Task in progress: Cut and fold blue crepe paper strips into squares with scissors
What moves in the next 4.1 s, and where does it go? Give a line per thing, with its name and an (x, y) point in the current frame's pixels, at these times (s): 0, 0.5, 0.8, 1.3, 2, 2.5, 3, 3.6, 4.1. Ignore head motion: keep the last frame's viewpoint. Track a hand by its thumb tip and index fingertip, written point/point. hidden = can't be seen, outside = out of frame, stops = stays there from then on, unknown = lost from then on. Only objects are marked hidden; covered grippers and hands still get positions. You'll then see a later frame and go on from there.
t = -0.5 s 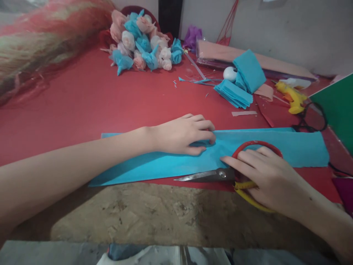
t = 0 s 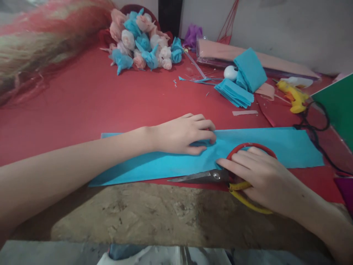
scissors with red and yellow handles: (228, 177) (230, 180) (226, 177) (215, 177) (216, 180) (234, 179) (246, 181) (244, 178) (230, 176)
long blue crepe paper strip: (217, 152) (216, 152) (216, 153) (212, 153) (213, 153) (223, 153) (228, 153) (228, 153) (224, 149)
right hand: (247, 174)/(220, 165) (244, 178)/(220, 165) (237, 175)/(216, 162) (232, 176)/(206, 164) (238, 178)/(205, 165) (254, 177)/(219, 165) (262, 180)/(231, 164) (254, 176)/(232, 162) (245, 173)/(219, 160)

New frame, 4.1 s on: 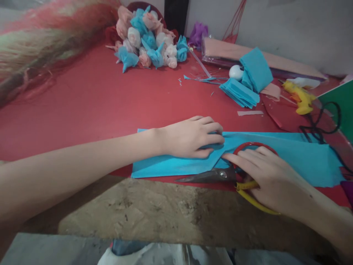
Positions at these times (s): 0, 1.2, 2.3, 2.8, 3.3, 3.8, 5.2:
scissors with red and yellow handles: (234, 176) (229, 178) (221, 179) (219, 183) (221, 181) (207, 180) (201, 184)
right hand: (250, 173)/(223, 160) (241, 179)/(224, 165) (236, 178)/(217, 165) (235, 179)/(217, 172) (235, 180)/(219, 165) (224, 177)/(206, 167) (219, 178)/(202, 168)

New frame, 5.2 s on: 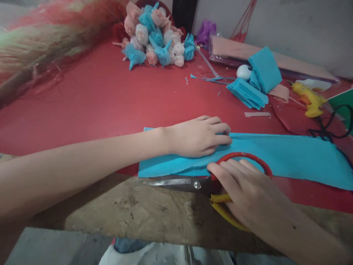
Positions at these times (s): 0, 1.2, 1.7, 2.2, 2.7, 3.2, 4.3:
scissors with red and yellow handles: (208, 185) (192, 185) (218, 198) (265, 117) (192, 98) (195, 98) (200, 81)
long blue crepe paper strip: (234, 149) (235, 149) (237, 154) (232, 156) (237, 155) (235, 155) (174, 136)
left hand: (216, 146)/(227, 146) (219, 146)/(227, 145) (215, 145)/(227, 146) (219, 148)/(225, 145) (218, 148)/(226, 146) (217, 148)/(224, 145) (142, 121)/(157, 130)
right hand: (227, 180)/(209, 169) (209, 174)/(193, 168) (242, 189)/(214, 181) (265, 128)/(265, 116) (210, 105)/(194, 91) (227, 98)/(218, 91) (284, 154)/(292, 153)

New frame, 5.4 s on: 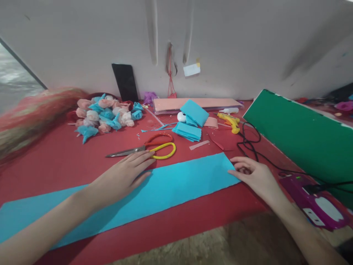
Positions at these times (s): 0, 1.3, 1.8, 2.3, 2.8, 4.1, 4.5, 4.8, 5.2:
long blue crepe paper strip: (141, 196) (127, 196) (128, 191) stops
left hand: (150, 175)/(156, 162) (172, 183)/(180, 183) (173, 186)/(186, 179) (174, 186)/(186, 181) (174, 187)/(187, 183) stops
right hand: (228, 169)/(231, 163) (208, 214)/(197, 180) (203, 214)/(189, 186) (204, 212)/(190, 189) (205, 212)/(191, 190) (210, 200)/(197, 175) (216, 187)/(204, 168) (216, 181)/(205, 169) (205, 160)/(205, 163)

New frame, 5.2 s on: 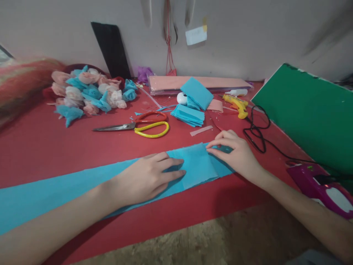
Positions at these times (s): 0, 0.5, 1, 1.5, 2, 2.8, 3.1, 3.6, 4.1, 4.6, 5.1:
right hand: (207, 147)/(206, 150) (208, 158)/(205, 152) (205, 157)/(210, 157) (209, 162)/(210, 157) (210, 165)/(211, 157) (211, 165)/(202, 152) (211, 165)/(201, 146) (207, 166)/(202, 144) (199, 170)/(197, 145) (198, 176)/(196, 146) (205, 168)/(202, 140)

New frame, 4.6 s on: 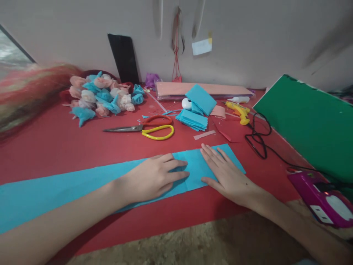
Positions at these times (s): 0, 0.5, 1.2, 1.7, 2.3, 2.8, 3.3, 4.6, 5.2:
long blue crepe paper strip: (125, 181) (124, 182) (123, 181) (123, 181) (123, 188) (120, 192) (121, 197) (124, 190) (165, 178)
left hand: (177, 179)/(189, 176) (175, 178)/(189, 176) (174, 178)/(189, 176) (174, 178)/(188, 176) (176, 167)/(188, 155) (180, 167)/(184, 172) (169, 153)/(171, 158) (155, 137)/(162, 131) (163, 180)/(171, 178)
right hand: (201, 178)/(200, 149) (208, 171)/(206, 144) (206, 161)/(202, 148) (206, 157)/(205, 147) (210, 154)/(210, 157) (194, 168)/(188, 174) (232, 187)/(223, 188) (213, 156)/(209, 164) (231, 74)/(230, 79)

